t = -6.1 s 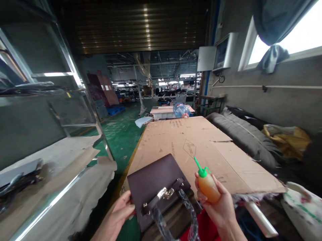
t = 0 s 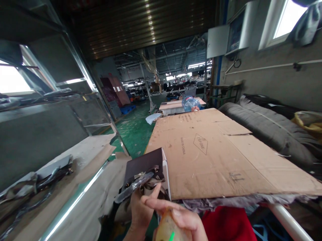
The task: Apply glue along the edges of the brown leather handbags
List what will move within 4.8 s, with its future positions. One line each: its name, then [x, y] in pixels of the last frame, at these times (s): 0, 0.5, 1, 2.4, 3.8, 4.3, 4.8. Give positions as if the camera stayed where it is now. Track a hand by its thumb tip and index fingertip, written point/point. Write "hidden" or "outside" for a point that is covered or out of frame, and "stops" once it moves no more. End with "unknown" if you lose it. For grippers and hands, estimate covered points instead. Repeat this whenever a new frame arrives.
brown leather handbag: hidden [136, 178] [143, 175] [171, 186] [168, 182] [171, 179] [173, 176]
glue bottle with green nozzle: [171, 230] [212, 204] [248, 210] [225, 181] [219, 180] hidden hidden
right hand: [177, 214]/[153, 202] [212, 186]/[197, 182] [248, 191]/[237, 189] [224, 178]/[222, 178] [220, 179]/[217, 179] unknown

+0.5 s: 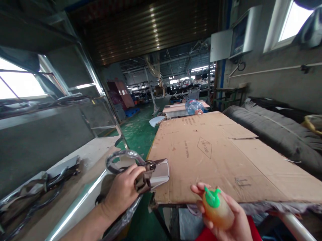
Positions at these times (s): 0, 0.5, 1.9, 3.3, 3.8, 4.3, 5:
brown leather handbag: [141, 179] [148, 176] [174, 189] [172, 185] [175, 182] [177, 179] [173, 188]
glue bottle with green nozzle: [217, 209] [255, 217] [231, 186] [224, 184] hidden hidden [229, 187]
left hand: [144, 180]/[147, 173] [161, 158]/[162, 154] [198, 172]/[196, 169] [201, 173]/[198, 169] unknown
right hand: [217, 190]/[201, 185] [255, 197]/[244, 194] [230, 182]/[227, 183] [225, 183]/[222, 183] unknown

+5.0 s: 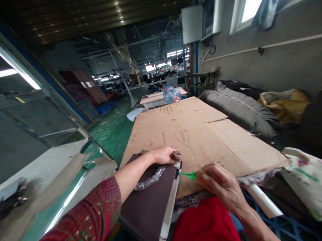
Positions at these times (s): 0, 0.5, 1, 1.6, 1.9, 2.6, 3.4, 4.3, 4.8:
glue bottle with green nozzle: [204, 178] [203, 186] [203, 185] [204, 185] [202, 193] [201, 200] [199, 217] [200, 227] [201, 231]
right hand: [205, 174]/[202, 177] [203, 180]/[201, 182] [204, 186]/[200, 187] [206, 189]/[202, 189] [205, 198]/[199, 198] [204, 202]/[198, 202] [202, 223]/[194, 223] [204, 228]/[199, 230] [201, 226]/[201, 233]

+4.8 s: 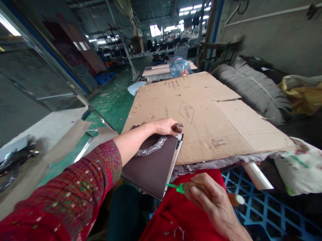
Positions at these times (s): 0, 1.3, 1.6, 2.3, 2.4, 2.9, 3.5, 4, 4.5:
brown leather handbag: [152, 159] [150, 140] [154, 136] [157, 139] [158, 139] [158, 140] [159, 141] [158, 142] [157, 143]
glue bottle with green nozzle: [194, 191] hidden [226, 156] [214, 144] [213, 144] [212, 146] [212, 147] [210, 151] [209, 152]
left hand: [177, 137]/[175, 134] [168, 121]/[169, 125] [172, 125]/[172, 127] [170, 114]/[172, 117] [169, 114]/[172, 117] [172, 116]/[173, 118] [172, 118]/[174, 120] [169, 120]/[175, 121] [168, 123]/[174, 123]

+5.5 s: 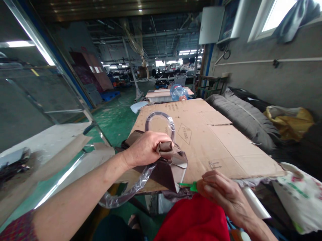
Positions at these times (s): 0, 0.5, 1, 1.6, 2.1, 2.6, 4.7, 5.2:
brown leather handbag: [158, 165] [158, 166] [156, 171] [153, 178] [149, 184] [148, 187] [149, 189] [149, 191]
glue bottle with green nozzle: [205, 187] [206, 187] [206, 178] [205, 189] [204, 192] [206, 196] stops
right hand: [207, 184]/[204, 188] [207, 183]/[203, 187] [207, 176]/[205, 178] [206, 189]/[203, 192] [206, 189]/[204, 192] [206, 188]/[204, 191] [208, 192]/[204, 192] [209, 196]/[205, 197]

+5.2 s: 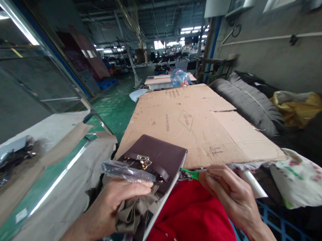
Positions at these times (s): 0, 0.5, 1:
glue bottle with green nozzle: [208, 179] [208, 182] [204, 193]
right hand: [209, 178]/[205, 179] [209, 177]/[205, 178] [207, 188]/[202, 186]

